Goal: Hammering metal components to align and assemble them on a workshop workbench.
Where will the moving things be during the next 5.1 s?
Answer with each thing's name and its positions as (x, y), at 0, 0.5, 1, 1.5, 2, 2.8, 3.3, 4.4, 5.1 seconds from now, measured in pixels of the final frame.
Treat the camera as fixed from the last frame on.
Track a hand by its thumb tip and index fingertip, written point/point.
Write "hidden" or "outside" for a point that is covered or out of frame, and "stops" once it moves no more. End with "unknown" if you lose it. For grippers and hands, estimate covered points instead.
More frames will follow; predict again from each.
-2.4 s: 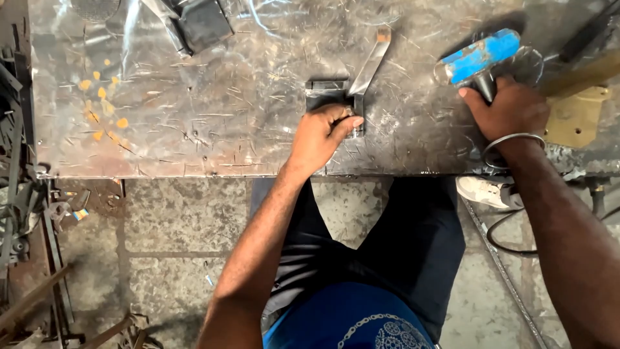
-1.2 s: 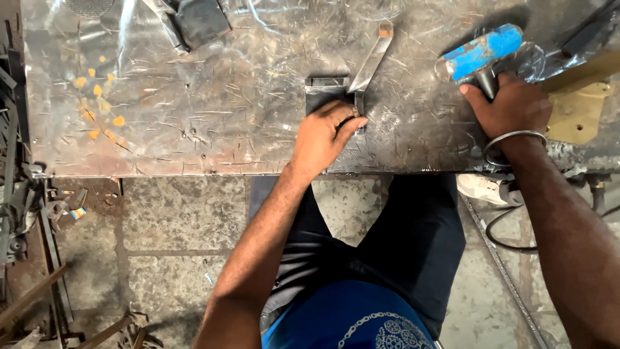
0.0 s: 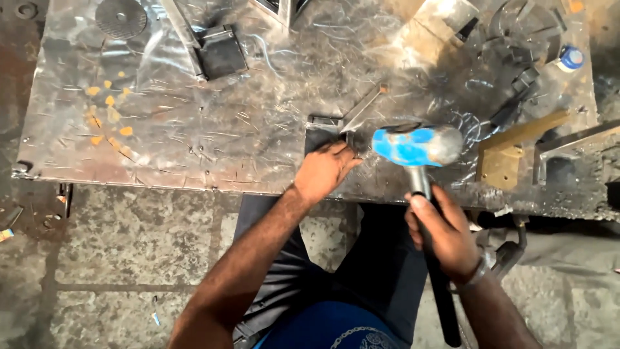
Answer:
blue-headed hammer: (417, 155) (511, 165) (524, 180) (432, 129) (438, 106) (443, 102) (403, 160) (405, 154) (459, 106)
dark steel bracket with angled arm: (339, 131) (339, 131) (353, 140) (340, 128) (337, 129) (338, 126) (331, 128) (336, 123) (351, 125)
small steel punch: (353, 153) (350, 149) (330, 142) (333, 140) (343, 146) (347, 146) (345, 150) (350, 147) (348, 139)
left hand: (360, 163)/(351, 157) (360, 166)/(352, 161) (340, 149)/(337, 148) (338, 148)/(332, 141) (350, 153)/(343, 150) (352, 155)/(345, 149) (352, 161)/(345, 155) (356, 161)/(352, 152) (356, 149)/(349, 145)
right hand: (416, 200)/(407, 200) (470, 213)/(454, 200) (497, 219)/(490, 220) (431, 159)/(440, 168) (433, 137)/(431, 143) (434, 134)/(431, 141) (410, 201)/(401, 197) (411, 202)/(408, 205) (459, 144)/(478, 145)

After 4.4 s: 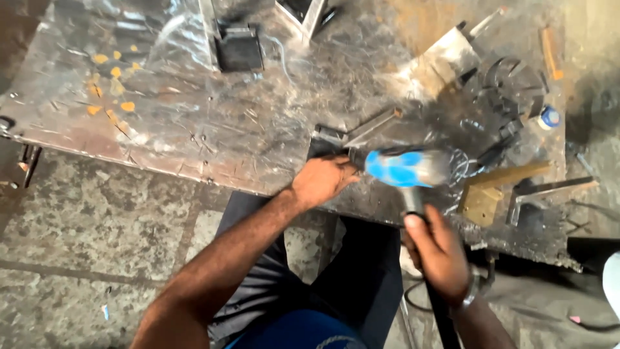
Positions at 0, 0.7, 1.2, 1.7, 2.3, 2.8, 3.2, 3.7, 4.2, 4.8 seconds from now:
blue-headed hammer: (408, 175) (451, 141) (457, 147) (454, 153) (446, 172) stops
dark steel bracket with angled arm: (341, 142) (359, 146) (367, 167) (380, 180) (402, 217) stops
small steel punch: (353, 165) (354, 157) (335, 133) (342, 133) (350, 131) (457, 99) (475, 124) (431, 106) (401, 127) (400, 128)
left hand: (357, 179)/(353, 170) (360, 166)/(353, 163) (344, 137)/(342, 146) (413, 158)/(404, 140) (353, 135)/(347, 131) (469, 104)/(447, 102) (476, 151)/(466, 117) (427, 121)/(427, 98) (398, 138)/(395, 122) (399, 140)/(391, 129)
right hand: (408, 220)/(404, 223) (447, 175)/(462, 177) (438, 171)/(458, 165) (428, 177)/(451, 176) (421, 185)/(445, 184) (415, 197)/(442, 190) (419, 199)/(436, 195) (419, 202)/(435, 197) (422, 201)/(434, 199) (425, 199)/(438, 197)

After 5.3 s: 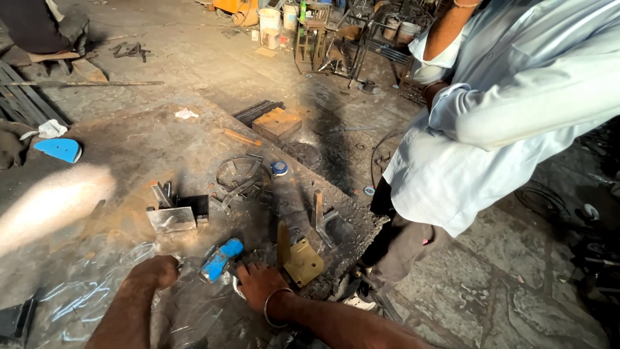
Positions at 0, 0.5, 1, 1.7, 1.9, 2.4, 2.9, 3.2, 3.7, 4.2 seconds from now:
left hand: (174, 272)/(174, 270) (186, 269)/(176, 270) (187, 271)/(175, 271) (185, 274)/(174, 272) (185, 273)/(175, 271) (185, 271)/(175, 271) (185, 270)/(176, 269) (184, 270)/(176, 270) (186, 270)/(177, 270) (183, 275)/(178, 274)

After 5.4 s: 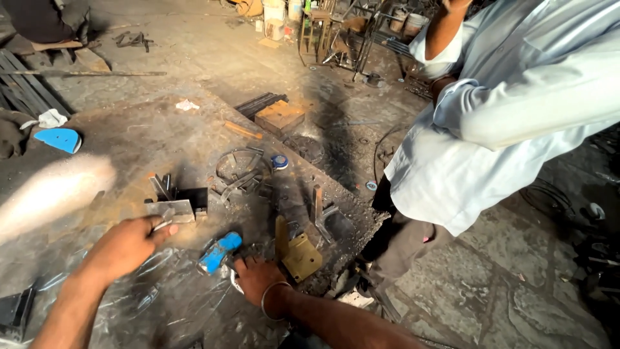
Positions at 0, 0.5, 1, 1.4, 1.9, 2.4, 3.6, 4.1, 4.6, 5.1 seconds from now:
small steel punch: (162, 223) (158, 308) (153, 301) (148, 299) (149, 299) hidden (140, 303) stops
left hand: (175, 230)/(165, 230) (171, 312)/(167, 301) (171, 302)/(161, 291) (162, 297)/(154, 291) (162, 298)/(153, 293) (189, 283)/(177, 281) (158, 298)/(146, 304) stops
right hand: (236, 282)/(242, 267) (237, 283)/(243, 268) (238, 285)/(244, 270) (238, 285)/(243, 266) (240, 284)/(246, 268) (230, 290)/(236, 283) (236, 283)/(242, 274) (237, 283)/(241, 265) (238, 284)/(244, 268) (234, 286)/(240, 270)

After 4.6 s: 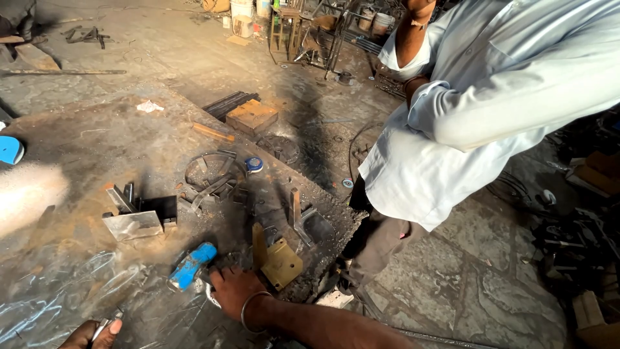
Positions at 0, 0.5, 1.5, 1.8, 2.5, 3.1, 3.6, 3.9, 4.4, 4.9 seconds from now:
small steel punch: (103, 327) (98, 327) (97, 331) (92, 328) (105, 319) (109, 318) (108, 322) (106, 320) (99, 324) (84, 332)
left hand: (116, 322)/(109, 330) (117, 321)/(107, 330) (120, 312)/(104, 302) (103, 325)/(96, 340) (99, 327)/(80, 325) (112, 326)/(94, 330) (119, 329)/(99, 334) (120, 330)/(101, 339) (115, 328)/(98, 337) (103, 325)/(87, 335)

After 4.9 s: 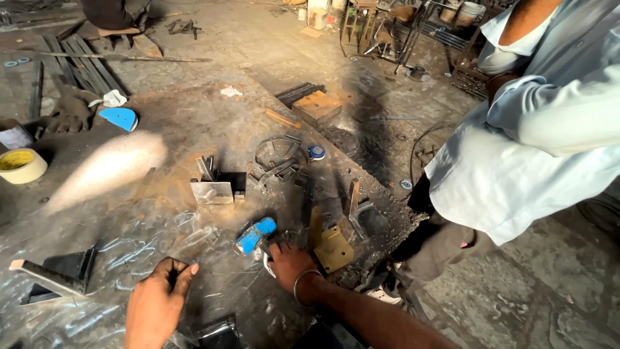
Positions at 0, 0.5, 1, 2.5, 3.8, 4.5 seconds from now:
small steel punch: (182, 270) (175, 270) (164, 259) (183, 275) (184, 277) hidden
left hand: (196, 268)/(183, 274) (186, 266)/(175, 271) (175, 260)/(170, 266) (176, 277)/(170, 285) (174, 276)/(168, 280) (153, 281)/(151, 293)
right hand: (269, 266)/(274, 248) (268, 263)/(276, 252) (267, 253)/(275, 240) (267, 271)/(273, 257) stops

